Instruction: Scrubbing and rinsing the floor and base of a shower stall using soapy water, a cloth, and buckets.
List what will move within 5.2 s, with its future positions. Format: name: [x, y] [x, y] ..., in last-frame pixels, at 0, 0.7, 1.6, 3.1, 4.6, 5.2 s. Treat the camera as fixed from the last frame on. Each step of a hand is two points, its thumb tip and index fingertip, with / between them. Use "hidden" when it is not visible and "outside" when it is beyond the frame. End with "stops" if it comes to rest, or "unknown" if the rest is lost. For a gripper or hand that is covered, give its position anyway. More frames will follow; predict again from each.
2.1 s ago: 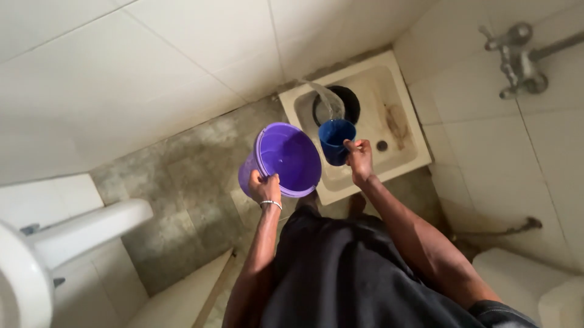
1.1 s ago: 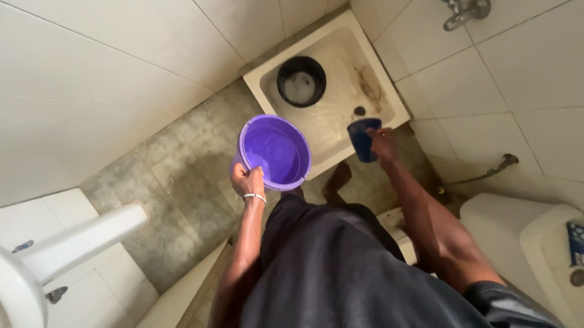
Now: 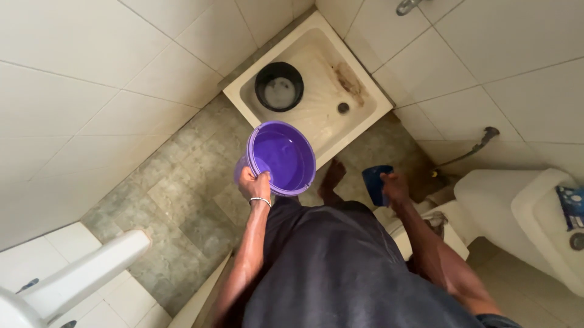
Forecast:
purple plastic bucket: [279, 159] [290, 158] [329, 164] [253, 168] [243, 169] [265, 170]
blue plastic mug: [378, 185] [387, 127] [320, 159] [352, 162] [308, 151] [367, 176]
left hand: [266, 171]/[256, 180] [279, 170]/[271, 175] [321, 174]/[312, 175] [239, 186]/[234, 193] [235, 187]/[229, 197] [254, 185]/[246, 194]
right hand: [386, 172]/[383, 174] [399, 129]/[402, 133] [305, 164]/[305, 161] [356, 165]/[366, 159] [314, 151]/[323, 150] [365, 172]/[374, 177]

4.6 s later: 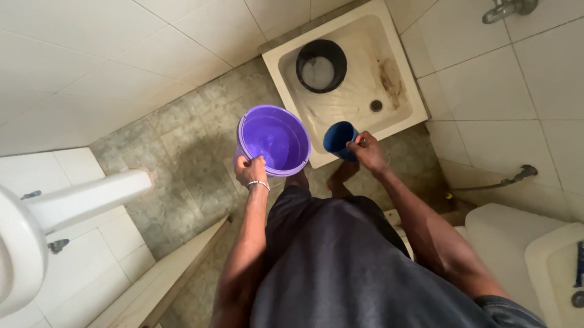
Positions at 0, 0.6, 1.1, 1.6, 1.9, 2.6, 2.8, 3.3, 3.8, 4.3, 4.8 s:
purple plastic bucket: [273, 141] [294, 147] [315, 146] [358, 156] [385, 161] [349, 148] [342, 138] [337, 136] [328, 136] [330, 136] [336, 145]
blue plastic mug: [341, 140] [388, 180] [417, 176] [359, 154] [369, 151] [403, 175] [424, 184] [466, 168] [444, 197] [456, 128] [362, 151]
left hand: [260, 157]/[252, 164] [279, 160]/[270, 166] [298, 158]/[288, 165] [347, 162]/[332, 166] [377, 172]/[362, 171] [333, 151]/[322, 168] [327, 140]/[317, 157] [313, 138]/[307, 157] [305, 138]/[300, 156] [308, 137]/[301, 155] [328, 137]/[314, 158]
right hand: [348, 142]/[356, 143] [388, 177]/[395, 184] [422, 168]/[424, 177] [375, 173]/[381, 166] [366, 164]/[363, 154] [421, 190]/[427, 183] [432, 184]/[441, 196] [482, 161]/[480, 178] [456, 188]/[457, 196] [463, 111]/[480, 117] [371, 158]/[384, 153]

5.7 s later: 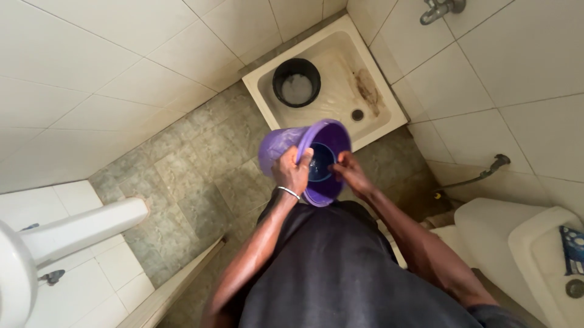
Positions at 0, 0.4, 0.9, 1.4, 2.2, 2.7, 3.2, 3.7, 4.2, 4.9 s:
purple plastic bucket: [307, 159] [266, 148] [264, 145] [269, 151] [298, 189] [309, 254] [314, 322] outside outside outside
blue plastic mug: [319, 162] [374, 177] [380, 173] [366, 191] [334, 290] [333, 327] [321, 311] [313, 287] [322, 280] [346, 324]
left hand: [310, 149]/[300, 160] [274, 140]/[265, 154] [243, 142]/[235, 165] [245, 146]/[235, 168] [282, 171]/[261, 181] [303, 235]/[280, 241] [299, 305]/[283, 308] outside outside [360, 320]/[349, 321]
right hand: [333, 166]/[338, 161] [387, 180]/[396, 179] [377, 178]/[388, 169] [364, 197]/[374, 189] [337, 282]/[347, 290] [345, 312]/[356, 321] [326, 320]/[334, 322] [318, 298]/[327, 297] [325, 293]/[332, 295] outside

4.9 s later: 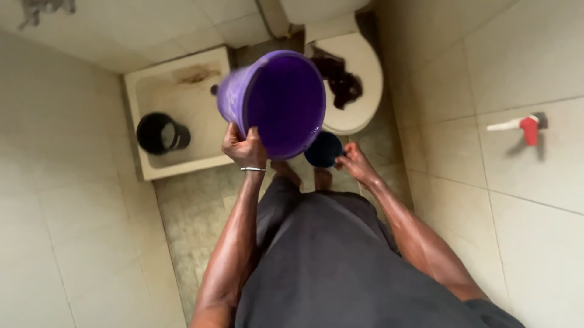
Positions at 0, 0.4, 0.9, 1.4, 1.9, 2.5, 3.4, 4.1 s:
purple plastic bucket: [276, 104] [335, 113] [348, 114] stops
blue plastic mug: [324, 150] [374, 176] [365, 172] [323, 139] [297, 163] [300, 163] [269, 183] [255, 174]
left hand: [250, 127]/[244, 137] [300, 121]/[303, 120] [322, 110]/[310, 116] [307, 118]/[312, 118] [289, 156]/[296, 140] [284, 166]/[284, 151] [261, 163]/[277, 165] [233, 169]/[248, 173]
right hand: [338, 158]/[343, 151] [383, 188]/[390, 184] [374, 186]/[381, 182] [339, 147]/[344, 141] [296, 158]/[295, 148] [292, 174]/[288, 169] [270, 177]/[271, 161] [259, 167]/[262, 153]

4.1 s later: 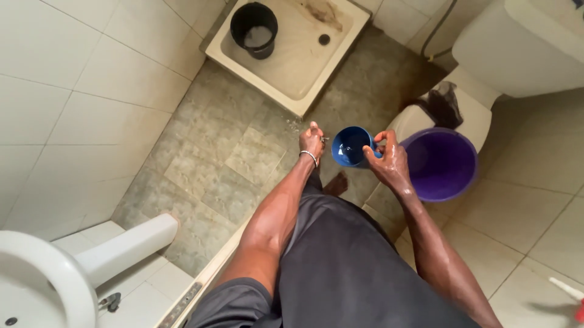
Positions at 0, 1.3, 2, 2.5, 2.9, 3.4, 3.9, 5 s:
blue plastic mug: [353, 148] [326, 28] outside outside outside outside outside [415, 24]
left hand: [314, 121]/[321, 135] [307, 44]/[309, 49] outside outside outside outside outside [375, 23]/[376, 25]
right hand: [365, 146]/[377, 138] [335, 23]/[347, 25] outside outside outside outside outside [426, 22]/[425, 36]

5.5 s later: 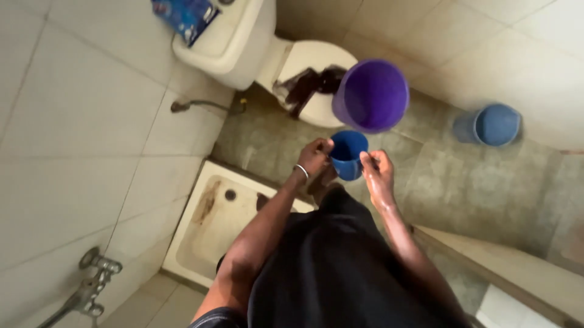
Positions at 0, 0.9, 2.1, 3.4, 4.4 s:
purple plastic bucket: [371, 96] [371, 96] [429, 95] [378, 89] [378, 89]
blue plastic mug: [348, 153] [345, 129] [366, 95] stops
left hand: [332, 143]/[331, 147] [360, 104]/[354, 89] [411, 74]/[414, 61] [393, 90]/[384, 91] [333, 90]/[320, 67]
right hand: [361, 154]/[364, 158] [379, 115]/[388, 107] [458, 107]/[470, 106] [409, 98]/[408, 96] outside

